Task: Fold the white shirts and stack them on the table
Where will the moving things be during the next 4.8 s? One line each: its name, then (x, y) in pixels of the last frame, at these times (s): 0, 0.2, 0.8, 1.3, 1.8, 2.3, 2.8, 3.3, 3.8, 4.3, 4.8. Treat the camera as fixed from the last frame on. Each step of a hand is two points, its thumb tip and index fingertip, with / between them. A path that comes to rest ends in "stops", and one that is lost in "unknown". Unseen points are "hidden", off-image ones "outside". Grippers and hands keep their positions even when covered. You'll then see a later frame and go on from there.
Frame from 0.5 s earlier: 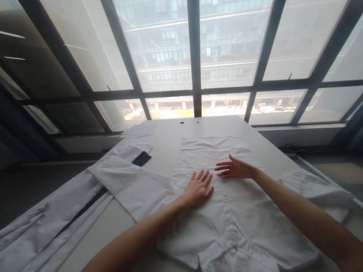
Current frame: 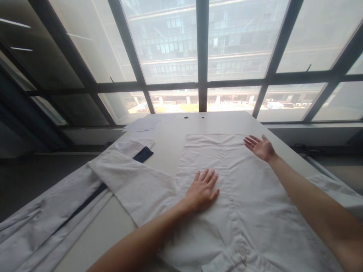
right hand: (262, 135)/(251, 135) (234, 147)/(224, 159) (258, 129)/(251, 127) (247, 128)/(242, 126) (231, 140)/(222, 148) (227, 161)/(223, 164) (227, 161)/(223, 166) (227, 162)/(222, 166) (227, 161)/(223, 165) (226, 162)/(222, 166) (225, 188)/(217, 188)

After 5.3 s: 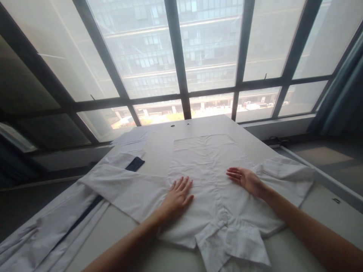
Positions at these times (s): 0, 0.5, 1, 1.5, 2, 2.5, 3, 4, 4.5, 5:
left hand: (194, 196)/(194, 182) (191, 196)/(191, 182) (191, 195)/(191, 181) (191, 195)/(191, 181) (191, 194)/(191, 181) (191, 194)/(191, 181) (191, 193)/(192, 181) (197, 167)/(196, 160) (189, 168)/(187, 161) (188, 168)/(188, 164)
right hand: (235, 167)/(232, 169) (242, 167)/(239, 165) (280, 165)/(272, 158) (281, 168)/(281, 162) (287, 147)/(289, 148) (236, 173)/(236, 176) (230, 191)/(229, 190) (273, 149)/(268, 150) (257, 160)/(252, 158) (261, 158)/(256, 157)

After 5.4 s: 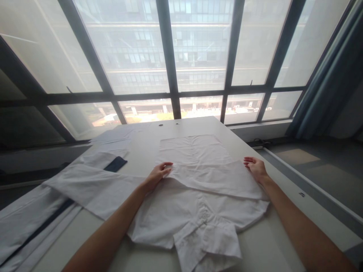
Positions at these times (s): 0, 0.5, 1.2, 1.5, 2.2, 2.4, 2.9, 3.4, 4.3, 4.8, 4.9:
left hand: (172, 169)/(173, 165) (172, 169)/(172, 164) (172, 169)/(173, 165) (172, 169)/(173, 165) (171, 168)/(173, 164) (171, 168)/(173, 164) (171, 167)/(173, 164) (171, 167)/(173, 165) (171, 169)/(171, 163) (157, 151)/(159, 143) (158, 150)/(159, 143)
right hand: (245, 164)/(244, 158) (245, 163)/(245, 158) (245, 161)/(246, 160) (245, 160)/(246, 159) (246, 158)/(246, 160) (246, 158)/(246, 160) (242, 157)/(241, 156) (240, 160)/(237, 159) (239, 161)/(235, 159) (235, 163)/(231, 164) (235, 164)/(230, 164)

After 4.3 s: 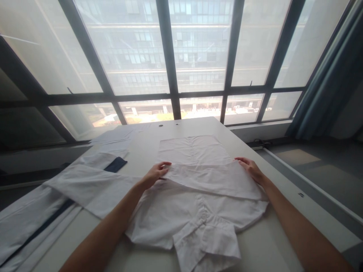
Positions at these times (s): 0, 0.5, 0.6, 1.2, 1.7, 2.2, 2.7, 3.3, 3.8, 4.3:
left hand: (171, 169)/(171, 164) (157, 151)/(159, 143) (158, 151)/(159, 143) (164, 157)/(164, 152) (166, 151)/(165, 146) (166, 150)/(163, 146) (168, 152)/(163, 150) (178, 156)/(181, 153) (196, 170)/(197, 162) (193, 169)/(193, 162)
right hand: (238, 161)/(235, 160) (235, 163)/(231, 164) (235, 164)/(230, 165) (232, 168)/(228, 166) (231, 167)/(229, 164) (233, 168)/(229, 164) (233, 166)/(230, 163) (234, 166)/(230, 164) (230, 189)/(229, 177) (234, 177)/(237, 168)

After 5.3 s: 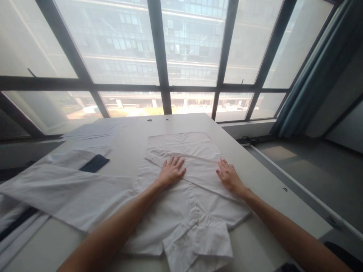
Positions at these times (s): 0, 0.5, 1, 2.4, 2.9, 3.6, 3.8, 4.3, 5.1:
right hand: (218, 169)/(218, 161) (216, 173)/(220, 164) (216, 175)/(220, 164) (214, 162)/(212, 161) (213, 135)/(206, 141) (217, 124)/(211, 125) (209, 127)/(207, 128) (218, 173)/(218, 163) (221, 132)/(215, 133)

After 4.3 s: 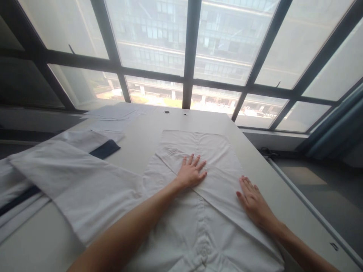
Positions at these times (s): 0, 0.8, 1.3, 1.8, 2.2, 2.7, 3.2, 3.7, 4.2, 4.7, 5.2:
right hand: (237, 193)/(237, 179) (247, 141)/(238, 141) (214, 180)/(214, 167) (236, 192)/(238, 179) (236, 191)/(239, 179) (237, 192)/(240, 179) (269, 183)/(268, 169) (242, 189)/(242, 176) (232, 198)/(228, 183) stops

